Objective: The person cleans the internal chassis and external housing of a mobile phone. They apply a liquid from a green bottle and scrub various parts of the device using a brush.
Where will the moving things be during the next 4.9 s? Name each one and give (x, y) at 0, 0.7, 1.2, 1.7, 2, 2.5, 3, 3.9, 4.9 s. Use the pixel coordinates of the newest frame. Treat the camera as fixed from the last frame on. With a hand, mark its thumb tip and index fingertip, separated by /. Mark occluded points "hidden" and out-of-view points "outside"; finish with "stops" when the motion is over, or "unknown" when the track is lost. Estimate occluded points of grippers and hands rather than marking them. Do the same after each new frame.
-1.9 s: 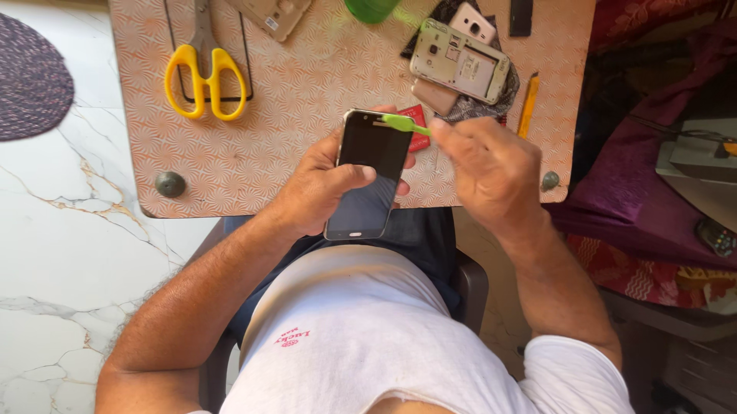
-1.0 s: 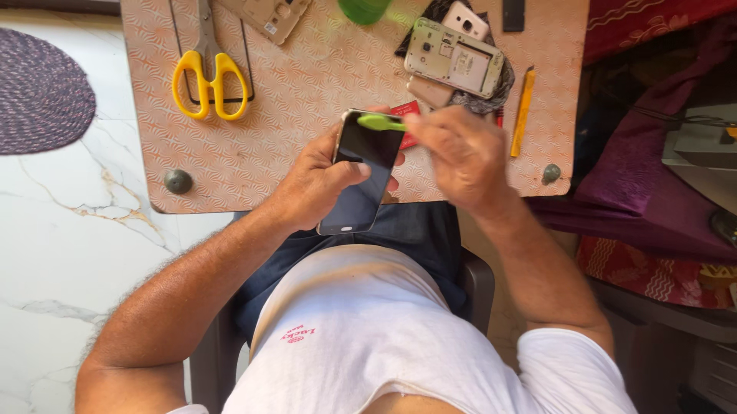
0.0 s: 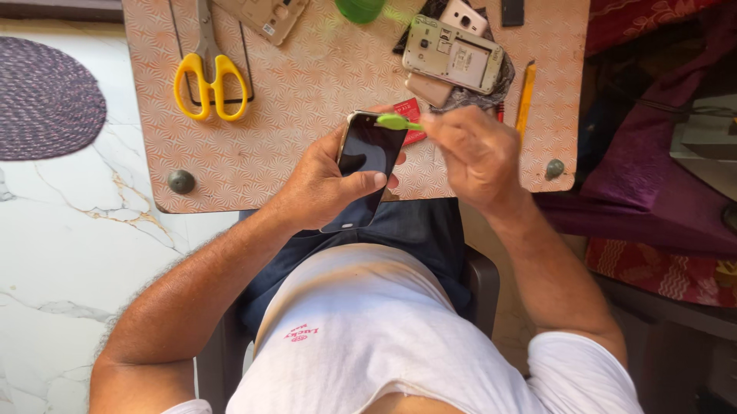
black smartphone: (364, 171) (365, 167) (364, 169) (371, 156) (356, 145) (312, 100) (330, 111) (321, 105) (321, 105)
green toothbrush: (417, 127) (416, 125) (416, 123) (409, 114) (398, 130) (408, 100) (434, 84) (432, 104) (387, 126)
red phone battery: (410, 117) (410, 117) (410, 117) (410, 117) (410, 117) (399, 111) (414, 109) (364, 134) (360, 121)
left hand: (382, 180)/(394, 113) (380, 178)/(391, 108) (374, 181)/(393, 112) (380, 168)/(392, 114) (366, 132)/(375, 82) (321, 74)/(321, 50) (339, 103)/(314, 46) (370, 137)/(370, 126) (378, 130)/(379, 113)
right hand: (430, 131)/(423, 119) (427, 128)/(421, 120) (428, 130)/(421, 116) (428, 123)/(422, 118) (414, 133)/(405, 133) (391, 135)/(420, 92) (408, 119)/(420, 79) (424, 142)/(418, 102) (408, 122)/(391, 115)

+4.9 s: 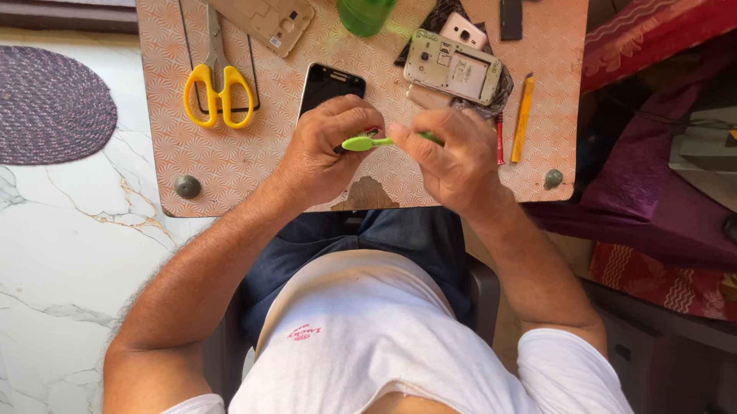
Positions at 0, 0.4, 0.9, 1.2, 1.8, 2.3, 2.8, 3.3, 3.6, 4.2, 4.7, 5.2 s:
green toothbrush: (389, 140) (398, 134) (391, 135) (408, 114) outside outside outside outside outside outside outside outside
red phone battery: (364, 136) (354, 141) (366, 128) (356, 132) outside outside outside outside outside outside outside outside
left hand: (380, 144)/(381, 129) (378, 141)/(380, 128) (369, 135)/(378, 120) (374, 126)/(376, 112) outside outside outside outside outside outside outside outside
right hand: (409, 137)/(392, 130) (419, 133)/(405, 130) (411, 138)/(398, 128) (424, 116)/(418, 104) outside outside outside outside outside outside outside outside

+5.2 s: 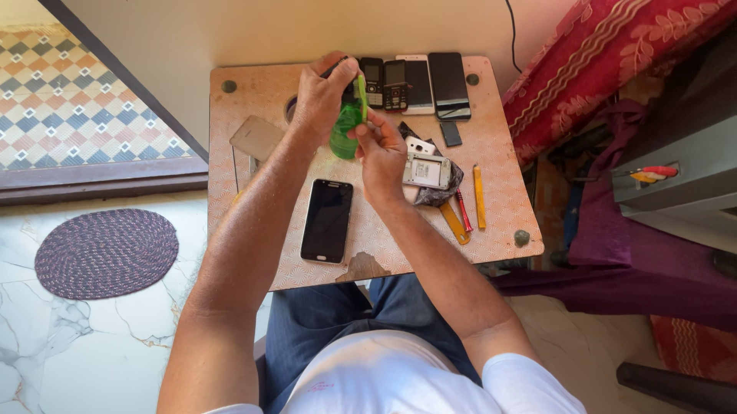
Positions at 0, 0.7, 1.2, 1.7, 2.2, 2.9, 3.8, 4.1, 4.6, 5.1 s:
green toothbrush: (363, 100) (376, 175) (357, 188) (400, 170) (376, 184) (388, 193) (382, 190) (409, 144) (378, 117) (375, 113)
red phone battery: (334, 68) (319, 159) (327, 168) (332, 183) (342, 202) (346, 209) (341, 211) (323, 176) (343, 88) (341, 90)
left hand: (355, 58)/(361, 66) (340, 154)/(344, 154) (351, 163)/(345, 163) (364, 186)/(359, 182) (368, 200)/(362, 192) (376, 211)/(368, 203) (370, 206)/(358, 202) (351, 164)/(342, 165) (367, 77)/(366, 84) (361, 78)/(362, 82)
right hand: (358, 128)/(361, 111) (383, 178)/(371, 163) (371, 200)/(363, 183) (406, 191)/(399, 173) (387, 186)/(375, 176) (402, 195)/(391, 187) (395, 191)/(384, 185) (415, 162)/(414, 149) (376, 143)/(382, 119) (374, 141)/(380, 117)

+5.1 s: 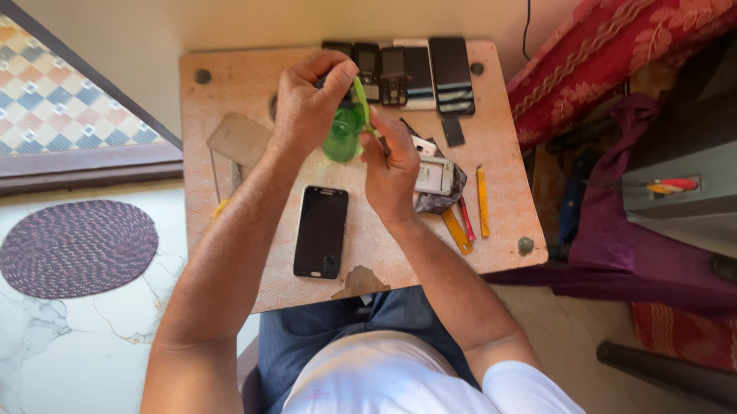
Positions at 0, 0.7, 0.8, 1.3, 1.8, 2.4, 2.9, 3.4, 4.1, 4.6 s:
green toothbrush: (364, 106) (408, 190) (374, 203) (371, 192) (368, 201) (375, 200) (383, 192) (397, 184) (395, 187) (389, 196)
red phone battery: (326, 78) (355, 195) (358, 196) (343, 199) (343, 202) (349, 204) (348, 202) (354, 201) (347, 199) (345, 204)
left hand: (348, 65)/(350, 69) (383, 196)/(383, 188) (381, 197)/(381, 186) (376, 197)/(374, 185) (379, 204)/(375, 189) (378, 203)/(376, 189) (376, 197)/(376, 188) (381, 200)/(375, 190) (378, 198)/(374, 184) (376, 202)/(376, 191)
right hand: (363, 137)/(370, 110) (422, 201)/(418, 188) (399, 202)/(389, 199) (392, 193)/(376, 188) (395, 205)/(378, 200) (391, 203)/(383, 197) (399, 190)/(393, 190) (409, 184)/(406, 182) (410, 200)/(402, 182) (413, 188)/(396, 190)

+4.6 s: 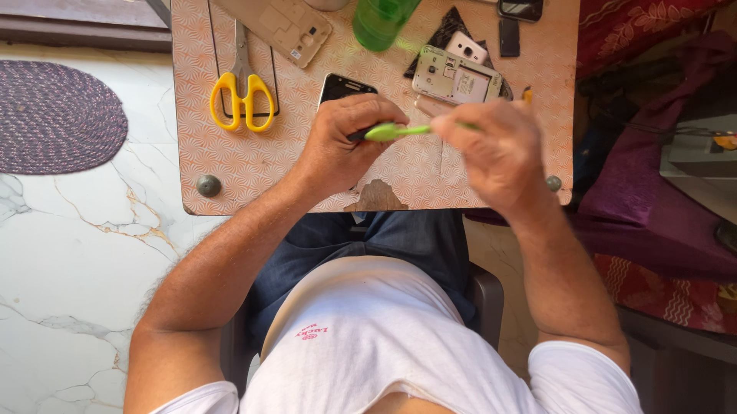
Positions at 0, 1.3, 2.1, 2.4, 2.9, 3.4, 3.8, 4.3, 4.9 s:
green toothbrush: (419, 130) (424, 116) (423, 118) (427, 115) (417, 120) (429, 109) (428, 110) (413, 122) (427, 112)
right hand: (450, 124)/(431, 125) (455, 112)/(438, 111) (455, 115)/(440, 112) (449, 118)/(439, 113) (443, 119)/(432, 117) (454, 108)/(443, 106) (447, 109)/(440, 107) (434, 121)/(426, 124) (441, 114)/(439, 111)

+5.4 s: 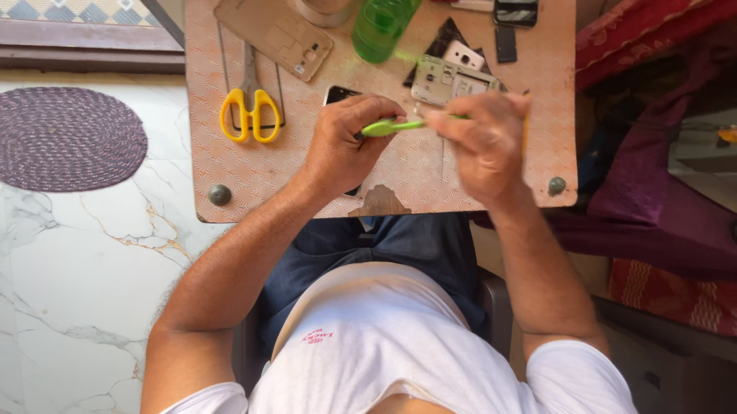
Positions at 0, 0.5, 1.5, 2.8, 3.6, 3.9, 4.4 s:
green toothbrush: (411, 124) (403, 123) (422, 118) (428, 113) (415, 118) (407, 134) (419, 120)
right hand: (433, 123)/(426, 124) (431, 117)/(419, 121) (442, 116)/(436, 118) (447, 116)/(440, 111) (432, 120)/(428, 118) (433, 139)/(427, 134) (438, 124)/(438, 122)

